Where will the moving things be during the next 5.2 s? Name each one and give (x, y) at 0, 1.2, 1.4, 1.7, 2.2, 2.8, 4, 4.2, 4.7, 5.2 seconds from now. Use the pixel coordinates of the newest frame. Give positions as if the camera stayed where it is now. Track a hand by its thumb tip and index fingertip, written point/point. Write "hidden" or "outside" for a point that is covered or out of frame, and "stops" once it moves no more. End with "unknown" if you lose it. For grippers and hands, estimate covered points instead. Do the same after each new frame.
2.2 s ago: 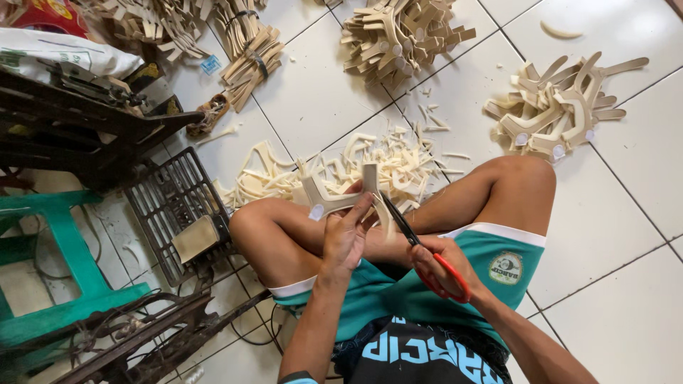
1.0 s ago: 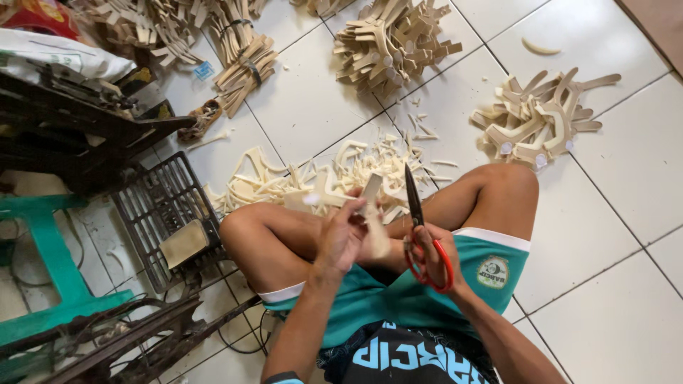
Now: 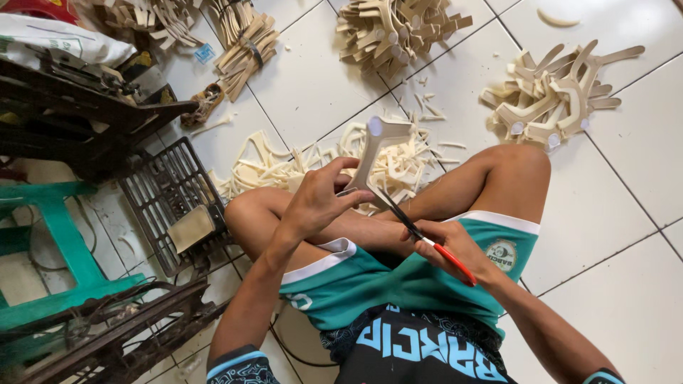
red-handled scissors: (420, 236) (419, 233) (417, 234) (415, 237) (420, 241) (414, 222) (422, 225) (423, 224) (420, 235) (421, 236)
beige sandal strap piece: (365, 169) (383, 182) (384, 180) (377, 187) (389, 190) (402, 197) (360, 213) (359, 215) (340, 196) (353, 200)
left hand: (369, 198)/(360, 164) (383, 203)/(369, 164) (388, 204)/(372, 164) (366, 179)/(364, 160) (376, 185)/(371, 168) (378, 184)/(371, 176) (364, 180)/(359, 179) (364, 180)/(361, 178) (372, 199)/(360, 180) (367, 192)/(361, 187)
right hand: (415, 243)/(409, 239) (416, 234)/(404, 247) (416, 235)/(407, 250) (413, 240)/(408, 255) (414, 232)/(416, 255) (414, 223)/(396, 228) (414, 231)/(408, 235) (420, 226)/(416, 242) (418, 251)/(416, 245) (418, 247)/(416, 255)

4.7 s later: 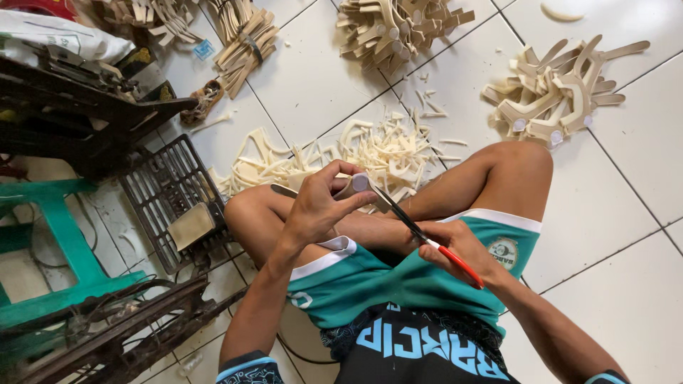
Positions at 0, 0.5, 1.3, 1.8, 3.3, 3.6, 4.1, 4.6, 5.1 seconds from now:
red-handled scissors: (420, 234) (421, 234) (449, 198) (424, 184) (430, 196) (449, 188) (469, 162) (432, 206) (436, 208)
beige sandal strap piece: (339, 194) (353, 198) (345, 40) outside stops
beige sandal strap piece: (577, 92) (577, 92) (577, 92) (577, 92) (400, 134) (399, 150) (409, 167) (383, 168) (391, 159)
left hand: (372, 197)/(360, 178) (367, 190)/(361, 184) (396, 110)/(411, 103) (411, 80)/(419, 71) (402, 126)/(398, 123) (402, 148)/(399, 142) (376, 173)/(373, 158) (377, 171)/(367, 160) (379, 176)/(369, 166)
right hand: (418, 249)/(416, 243) (418, 246)/(417, 253) (454, 195)/(434, 211) (422, 174)/(415, 194) (449, 193)/(412, 205) (455, 186)/(429, 198) (438, 168)/(448, 156) (413, 222)/(430, 196) (422, 212)/(427, 198)

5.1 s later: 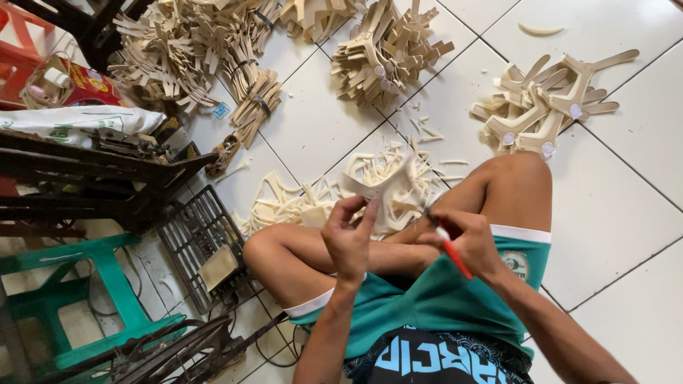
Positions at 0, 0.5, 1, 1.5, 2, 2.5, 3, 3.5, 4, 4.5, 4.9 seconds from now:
red-handled scissors: (438, 228) (428, 219) (462, 200) (435, 251) (434, 212) (458, 209) (462, 203) (436, 222) (437, 229) (440, 228) (438, 234)
beige sandal strap piece: (382, 188) (391, 184) (379, 181) (375, 179) (412, 223) (408, 196) (411, 191) (416, 213) (416, 229) stops
left hand: (375, 205)/(366, 196) (402, 212)/(395, 202) (381, 200)/(381, 200) (377, 203)/(378, 201) (406, 240)/(413, 243) (396, 210)/(389, 208) (415, 211)/(407, 202) (403, 211)/(395, 195) (404, 215)/(403, 212) (404, 216)/(400, 201) (406, 217)/(403, 208)
right hand: (424, 234)/(428, 220) (410, 221)/(418, 204) (438, 208)/(441, 204) (450, 241)/(430, 264) (416, 226)/(419, 212) (430, 209)/(438, 202) (438, 206)/(443, 197) (416, 229)/(424, 207) (417, 243)/(418, 232) stops

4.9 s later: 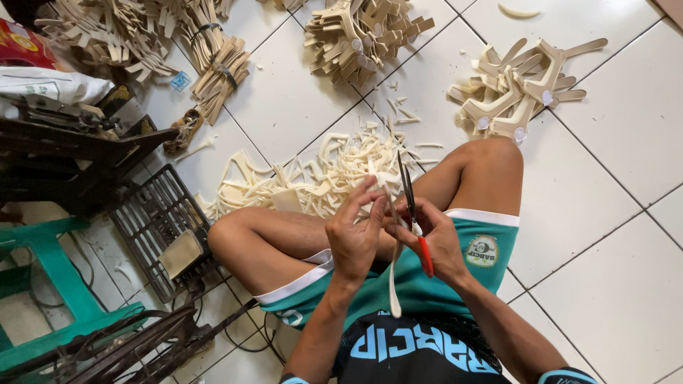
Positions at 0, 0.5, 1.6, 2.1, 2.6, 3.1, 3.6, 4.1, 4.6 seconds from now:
red-handled scissors: (414, 219) (421, 242) (428, 189) (405, 237) (397, 231) (404, 228) (408, 235) (402, 245) (403, 246)
beige sandal strap piece: (391, 209) (379, 221) (374, 189) (330, 185) (344, 201) (326, 192) (329, 189) (346, 180) (346, 181)
left hand: (383, 201)/(379, 193) (366, 195)/(362, 189) (381, 208)/(379, 198) (348, 192)/(342, 178) (361, 202)/(368, 196) (343, 198)/(349, 198) (350, 199)/(351, 195) (349, 212)/(339, 189) (338, 203)/(338, 176)
right hand: (391, 230)/(395, 212) (415, 251)/(404, 251) (410, 193)/(416, 175) (401, 238)/(398, 253) (400, 231)/(388, 241) (402, 231)/(393, 238) (402, 237)/(406, 251) (395, 253)/(398, 255) (397, 253)/(400, 263)

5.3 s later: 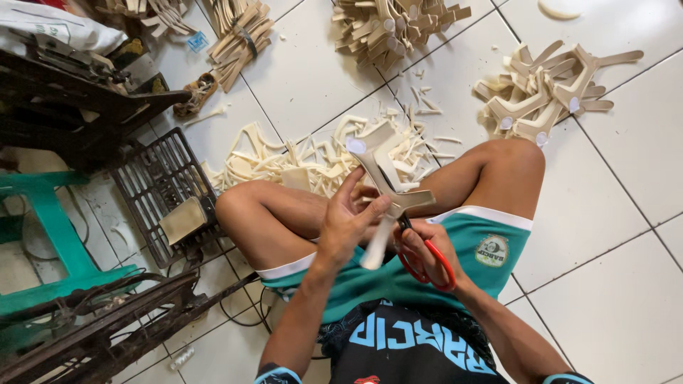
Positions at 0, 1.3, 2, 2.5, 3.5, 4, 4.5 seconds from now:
red-handled scissors: (410, 231) (408, 214) (413, 216) (416, 222) (418, 237) (414, 232) (456, 176)
beige sandal strap piece: (379, 176) (407, 197) (395, 200) (359, 209) (354, 191) (364, 198) (397, 176)
left hand: (381, 195)/(370, 165) (382, 191)/(376, 186) (363, 170)/(366, 169) (362, 175)/(355, 180) (362, 187)/(355, 177) (369, 191)/(366, 186) (316, 184)/(320, 172)
right hand: (407, 232)/(398, 248) (415, 220)/(398, 234) (407, 217)/(399, 231) (415, 225)/(405, 236) (411, 246)/(420, 259) (414, 234)/(410, 252) (421, 186)/(434, 179)

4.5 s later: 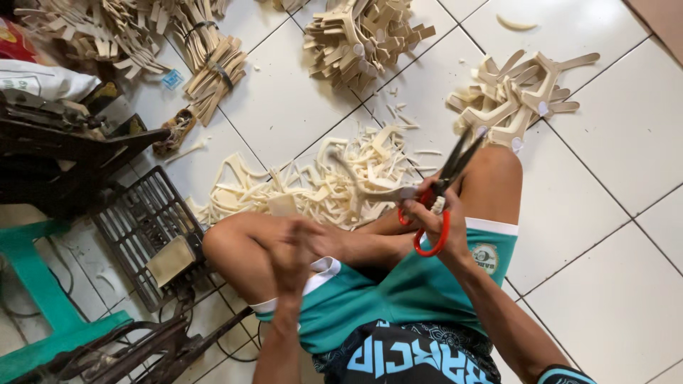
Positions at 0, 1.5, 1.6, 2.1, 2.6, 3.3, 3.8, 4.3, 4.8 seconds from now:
red-handled scissors: (439, 191) (413, 190) (410, 193) (413, 194) (438, 194) (459, 193) (452, 173) (416, 220) (426, 190)
beige sandal strap piece: (382, 194) (376, 22) stops
beige sandal strap piece: (546, 82) (546, 82) (551, 80) (559, 65) (406, 126) (391, 181) (383, 180) (373, 177) (393, 180)
left hand: (302, 212)/(306, 199) (497, 94)/(500, 88) (528, 107)/(537, 101) (558, 99)/(570, 93) (407, 113)/(401, 112) (395, 175)/(392, 170) (354, 191)/(347, 180) (362, 192)/(353, 182) (383, 218)/(385, 209)
right hand: (406, 203)/(418, 195) (407, 181)/(398, 195) (408, 186)/(395, 193) (410, 179)/(400, 184) (450, 190)/(419, 200) (444, 204)/(431, 201) (425, 181)/(434, 165) (399, 240)/(416, 216) (402, 210)/(406, 197)

